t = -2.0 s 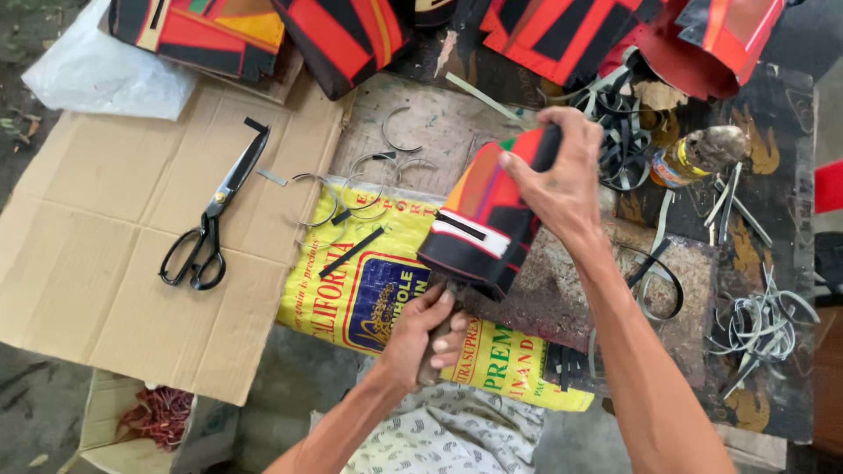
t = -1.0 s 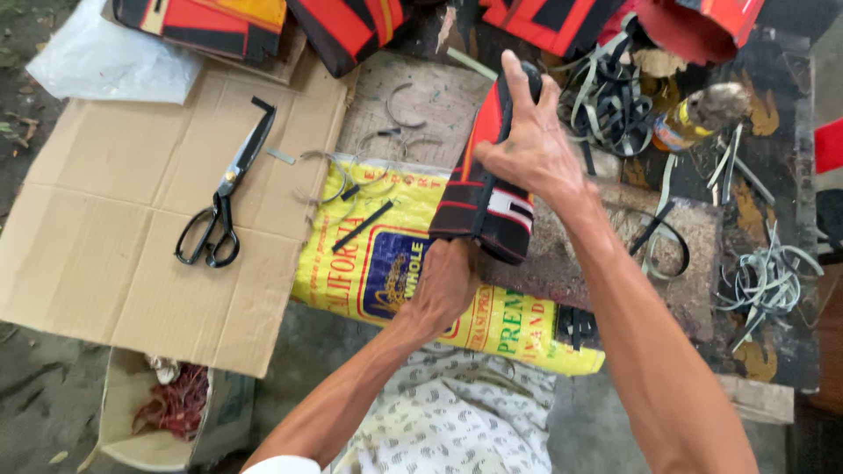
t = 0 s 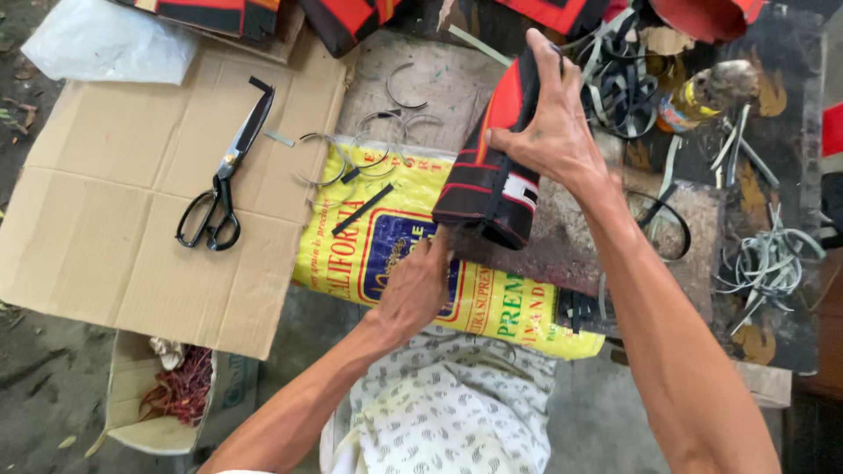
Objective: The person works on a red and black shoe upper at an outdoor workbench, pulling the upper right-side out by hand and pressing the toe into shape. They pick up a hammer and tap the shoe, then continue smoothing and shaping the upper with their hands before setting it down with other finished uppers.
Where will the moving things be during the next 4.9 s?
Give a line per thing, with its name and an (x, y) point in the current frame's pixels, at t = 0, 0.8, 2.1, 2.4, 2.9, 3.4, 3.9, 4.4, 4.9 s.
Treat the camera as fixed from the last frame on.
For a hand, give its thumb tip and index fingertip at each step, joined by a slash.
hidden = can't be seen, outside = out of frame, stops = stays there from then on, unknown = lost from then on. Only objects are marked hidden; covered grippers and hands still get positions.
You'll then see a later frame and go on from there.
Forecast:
red and black shoe upper: (493, 158) (495, 157) (486, 167) (487, 163) (530, 158) (543, 163) (551, 155) (587, 166) (554, 163)
wooden-handled hammer: (445, 245) (442, 252) hidden hidden (408, 278) (299, 150) stops
left hand: (442, 255)/(445, 220) (423, 284)/(427, 245) (473, 247)/(473, 237) (480, 244)/(482, 216) (358, 323)/(375, 282) (300, 191)/(288, 168) (476, 166)/(461, 141) (537, 118)/(538, 103) (521, 130)/(523, 98)
right hand: (492, 137)/(538, 29) (497, 139)/(539, 32) (484, 150)/(524, 39) (488, 147)/(526, 39) (558, 146)/(593, 49) (601, 167)/(628, 125) (568, 231)/(561, 216) (590, 233)/(612, 190) (536, 246)/(546, 222)

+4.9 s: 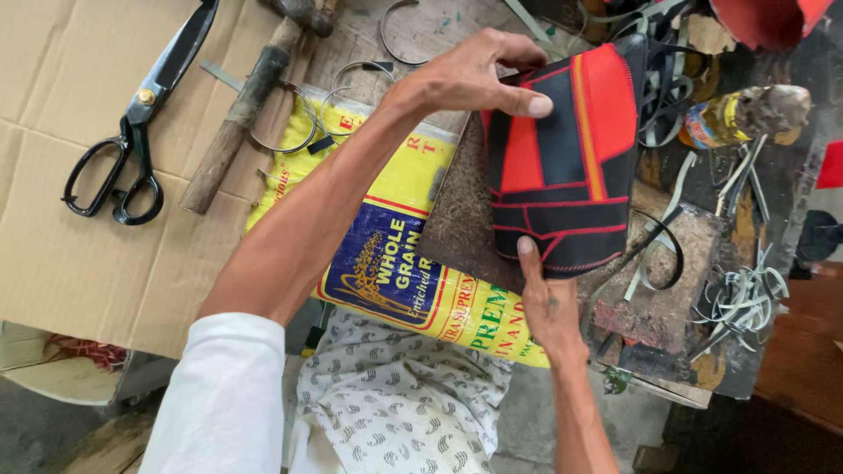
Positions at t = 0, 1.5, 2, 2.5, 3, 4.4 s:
red and black shoe upper: (564, 158) (547, 239) (618, 207) (536, 250) (521, 234) (580, 253)
left hand: (538, 112)/(542, 68) (627, 149)/(616, 143) (623, 80)/(598, 122) (481, 239)/(476, 179) (476, 266)/(427, 170) (633, 357)/(639, 322)
right hand: (526, 248)/(539, 220) (523, 285)/(541, 245) (635, 190)/(641, 163) (531, 285)/(549, 254) (497, 246)/(504, 192) (596, 316)/(599, 292)

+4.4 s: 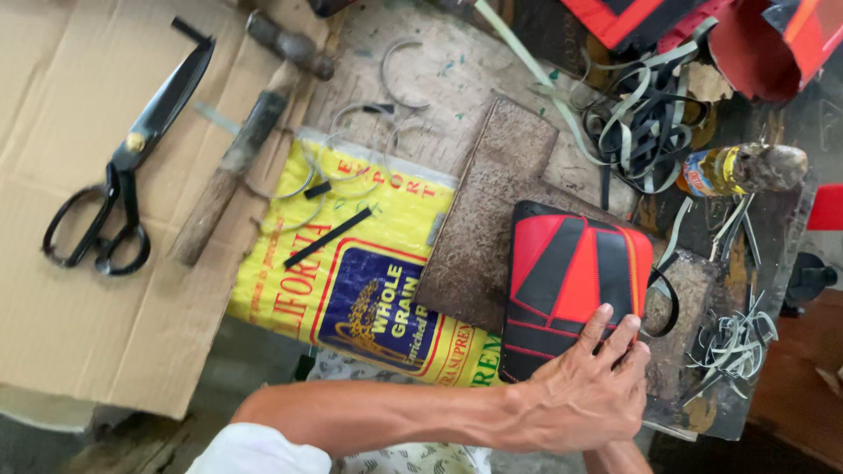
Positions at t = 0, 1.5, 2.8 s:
red and black shoe upper: (574, 290) (541, 330) (600, 216)
left hand: (627, 408)/(634, 371) (451, 211)/(443, 169) (607, 153)/(602, 138)
right hand: (589, 351)/(592, 325) (462, 292)/(455, 251) (584, 318)/(604, 271)

